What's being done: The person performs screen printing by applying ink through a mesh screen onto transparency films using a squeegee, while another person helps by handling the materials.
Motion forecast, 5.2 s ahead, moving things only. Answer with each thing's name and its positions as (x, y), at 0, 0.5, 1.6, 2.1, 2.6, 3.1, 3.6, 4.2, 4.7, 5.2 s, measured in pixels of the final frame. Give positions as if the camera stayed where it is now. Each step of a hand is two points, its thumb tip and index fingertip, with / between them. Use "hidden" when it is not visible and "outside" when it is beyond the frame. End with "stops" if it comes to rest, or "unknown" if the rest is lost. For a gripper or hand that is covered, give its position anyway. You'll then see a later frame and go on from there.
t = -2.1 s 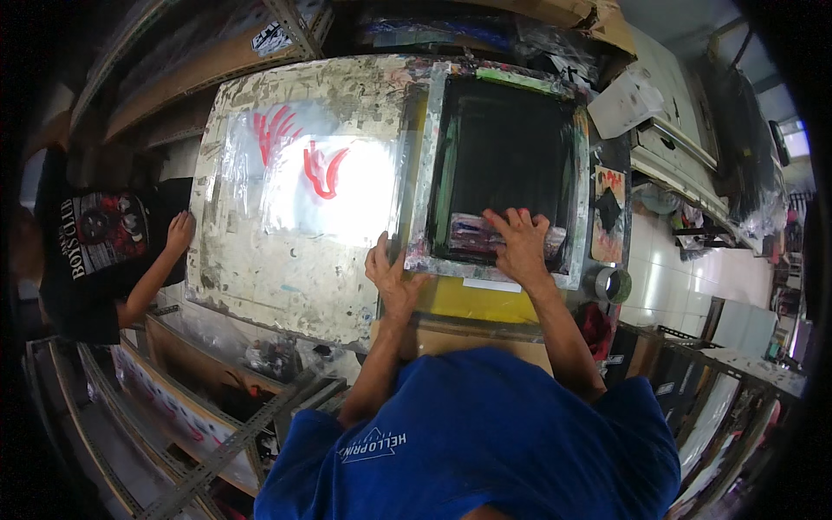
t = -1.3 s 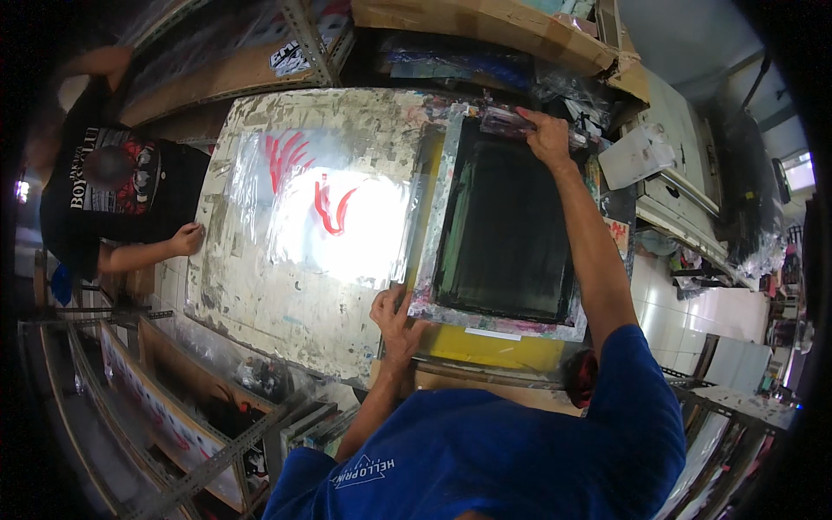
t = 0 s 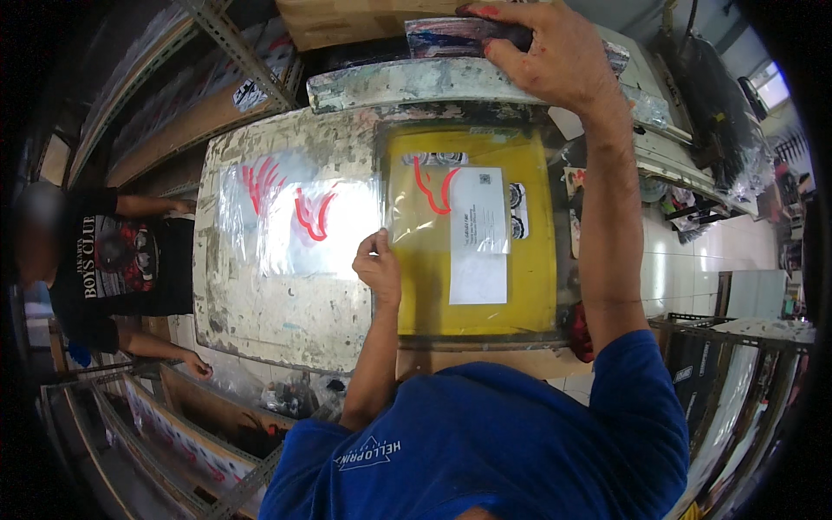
ink-stained squeegee: (501, 42) (496, 32) (494, 20) (493, 21) (496, 27) (498, 204) (489, 248) (482, 105) (491, 165) (500, 108)
screen printing frame: (487, 88) (485, 82) (487, 74) (486, 72) (488, 78) (485, 170) (474, 190) (474, 190) (478, 189) (495, 139)
clear film with red print: (447, 208) (317, 228) (192, 239) (192, 239) hidden hidden hidden hidden hidden hidden
clear film with red print: (321, 227) hidden (433, 222) (448, 212) (448, 212) hidden hidden hidden hidden (445, 219)
left hand: (382, 231)/(381, 234) (267, 269)/(265, 267) (455, 254)/(446, 226) (477, 235)/(468, 204) (482, 233)/(473, 201) (418, 256)/(364, 220) (422, 298)/(396, 276) (422, 301)/(398, 278) (417, 296)/(391, 276) (386, 215)/(355, 200)
right hand: (500, 42)/(489, 9) (508, 39)/(490, 7) (513, 34)/(496, 10) (509, 28)/(491, 5) (507, 35)/(493, 13) (494, 210)/(483, 173) (486, 258)/(466, 226) (481, 112)/(467, 90) (499, 168)/(488, 135) (498, 131)/(488, 81)

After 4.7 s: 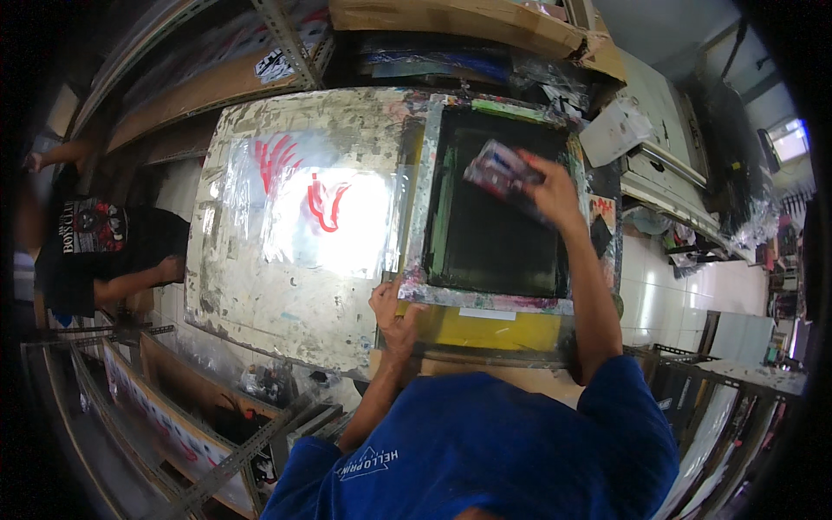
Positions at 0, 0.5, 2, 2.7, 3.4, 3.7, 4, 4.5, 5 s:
ink-stained squeegee: (517, 181) (561, 134) (567, 54) (573, 53) (571, 54) (571, 56) (562, 113) (509, 270) (510, 179)
screen printing frame: (499, 201) (530, 157) (538, 93) (536, 92) (541, 93) (544, 97) (533, 144) (503, 201) (497, 203)
clear film with red print: (333, 218) (333, 218) (333, 218) (447, 233) (465, 219) (467, 218) (477, 229) stops
left hand: (424, 302)/(401, 279) (410, 218)/(378, 197) (383, 248)/(378, 241) (460, 260)/(453, 231) (488, 239)/(482, 207) (496, 239)/(489, 206) (481, 227)/(428, 177) (435, 302)/(406, 269) (429, 308)/(406, 283)
right hand: (525, 184)/(519, 150) (555, 157)/(555, 105) (575, 67)/(566, 35) (578, 66)/(571, 30) (580, 64)/(572, 33) (579, 64)/(570, 33) (556, 130)/(559, 84) (496, 273)/(487, 241) (505, 191)/(495, 155)

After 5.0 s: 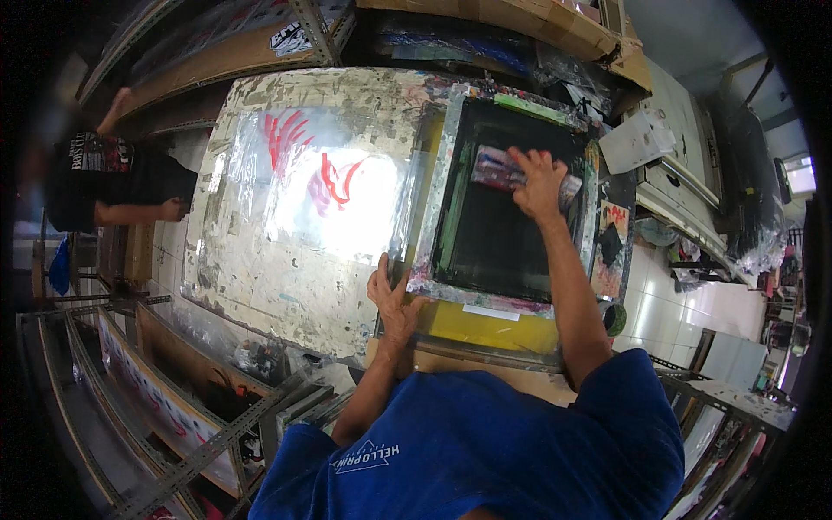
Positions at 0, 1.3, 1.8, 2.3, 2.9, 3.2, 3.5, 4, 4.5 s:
ink-stained squeegee: (525, 175) (586, 169) (617, 72) (611, 52) stops
screen printing frame: (510, 199) (558, 169) (579, 102) (577, 87) stops
clear film with red print: (493, 227) (493, 227) (486, 215) (383, 197) (227, 188) (227, 188) (227, 188) (227, 188) hidden
clear film with red print: (343, 199) (343, 199) (343, 199) (343, 199) (343, 199) (359, 207) (428, 218) (474, 216) (475, 215)
left hand: (431, 300)/(409, 272) (430, 207)/(400, 182) (420, 227)/(417, 225) (310, 224)/(316, 226) (396, 239)/(386, 232) (382, 215)/(379, 211) (444, 251)/(435, 222) (480, 253)/(484, 223) (486, 249)/(486, 216)
right hand: (519, 188)/(512, 150) (577, 190)/(582, 139) (605, 73)/(605, 39) (607, 58)/(605, 29) (611, 56)/(607, 25) (608, 52)/(604, 21) (613, 54)/(611, 24) stops

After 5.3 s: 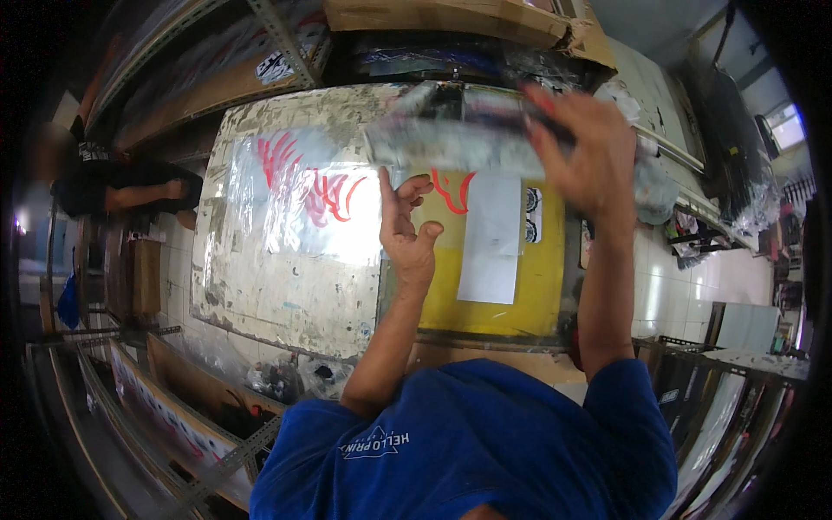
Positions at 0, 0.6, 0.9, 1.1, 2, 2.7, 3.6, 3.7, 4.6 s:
ink-stained squeegee: (536, 114) (499, 254) (507, 166) (508, 129) (520, 207) (545, 49) (539, 40) stops
screen printing frame: (514, 139) (493, 190) (493, 190) (493, 190) (504, 169) (529, 93) (522, 83) stops
clear film with red print: (458, 213) hidden hidden hidden hidden (462, 207) (327, 220) stops
clear film with red print: (339, 211) (339, 211) (339, 211) (339, 211) (339, 211) (339, 211) hidden hidden (379, 214)
left hand: (451, 221)/(390, 172) (431, 291)/(404, 264) (429, 296)/(405, 269) (429, 296)/(406, 266) (412, 246)/(378, 218) (399, 223)/(397, 226) (401, 254)/(392, 239) (402, 254)/(395, 241) (423, 234)/(420, 225)
right hand: (531, 131)/(529, 95) (491, 265)/(480, 230) (504, 179)/(490, 144) (506, 137)/(492, 110) (519, 217)/(507, 177) (539, 48)/(533, 22) (544, 50)/(533, 18) (545, 48)/(534, 16) (543, 41)/(541, 12)

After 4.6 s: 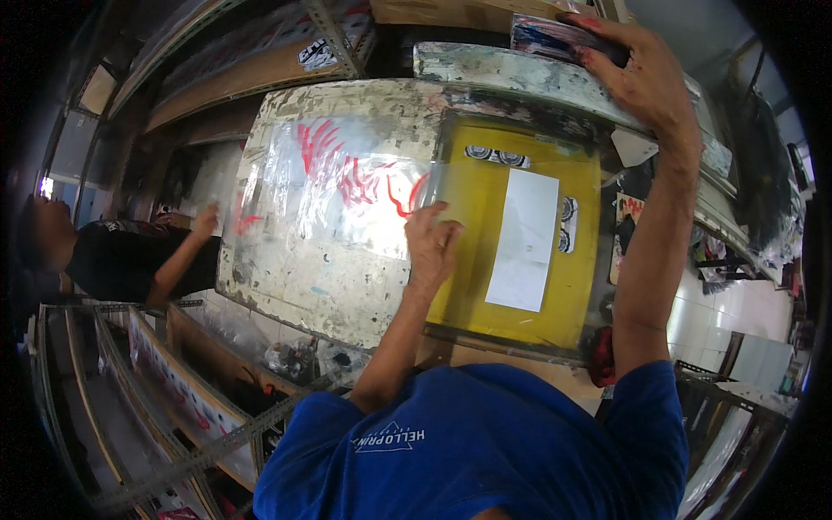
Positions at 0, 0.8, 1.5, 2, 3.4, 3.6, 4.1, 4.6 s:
ink-stained squeegee: (584, 44) (581, 42) (586, 64) (539, 245) (546, 173) (554, 213) (578, 65) (569, 51)
screen printing frame: (567, 86) (565, 87) (569, 106) (533, 193) (534, 193) (543, 177) (564, 108) (561, 89)
clear film with red print: (415, 209) (495, 206) (504, 208) hidden hidden hidden (507, 210) (428, 196)
clear film with red print: hidden (371, 197) (371, 197) (371, 197) (371, 197) (371, 197) (371, 197) (401, 208)
left hand: (457, 232)/(455, 224) (509, 244)/(507, 215) (522, 233)/(513, 195) (462, 286)/(431, 247) (453, 288)/(430, 261) (441, 240)/(413, 214) (441, 232)/(432, 225) (346, 215)/(351, 218)
right hand: (588, 51)/(587, 21) (582, 51)/(579, 29) (587, 70)/(585, 44) (526, 250)/(519, 219) (552, 181)/(547, 147) (554, 231)/(546, 186) (579, 68)/(579, 36) (575, 50)/(574, 25)

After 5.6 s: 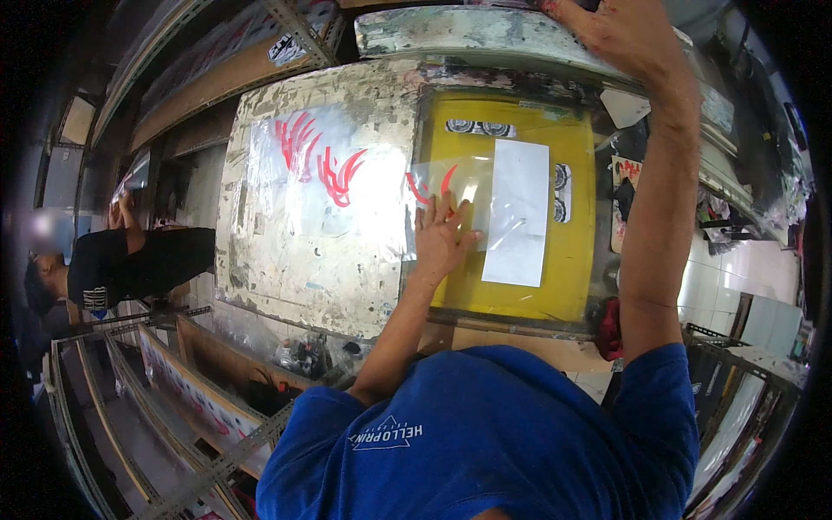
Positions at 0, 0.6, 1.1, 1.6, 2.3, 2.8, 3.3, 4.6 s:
ink-stained squeegee: (536, 4) (545, 20) (552, 33) (528, 234) (533, 96) (533, 107) (555, 123) (554, 7)
screen printing frame: (538, 47) (548, 44) (540, 83) (524, 167) (516, 169) (522, 167) (541, 134) (544, 43)
clear film with red print: (449, 208) (488, 181) (489, 195) stops
left hand: (481, 232)/(471, 205) (512, 216)/(510, 183) (515, 194)/(478, 144) (460, 268)/(428, 236) (452, 274)/(425, 244) (454, 271)/(426, 243) (423, 177)/(386, 149) (330, 222)/(315, 218)
right hand: (549, 2)/outside outside (557, 44)/(547, 4) (514, 241)/(504, 205) (527, 104)/(509, 76) (547, 108)/(541, 77) (560, 148)/(544, 91) (573, 13)/outside

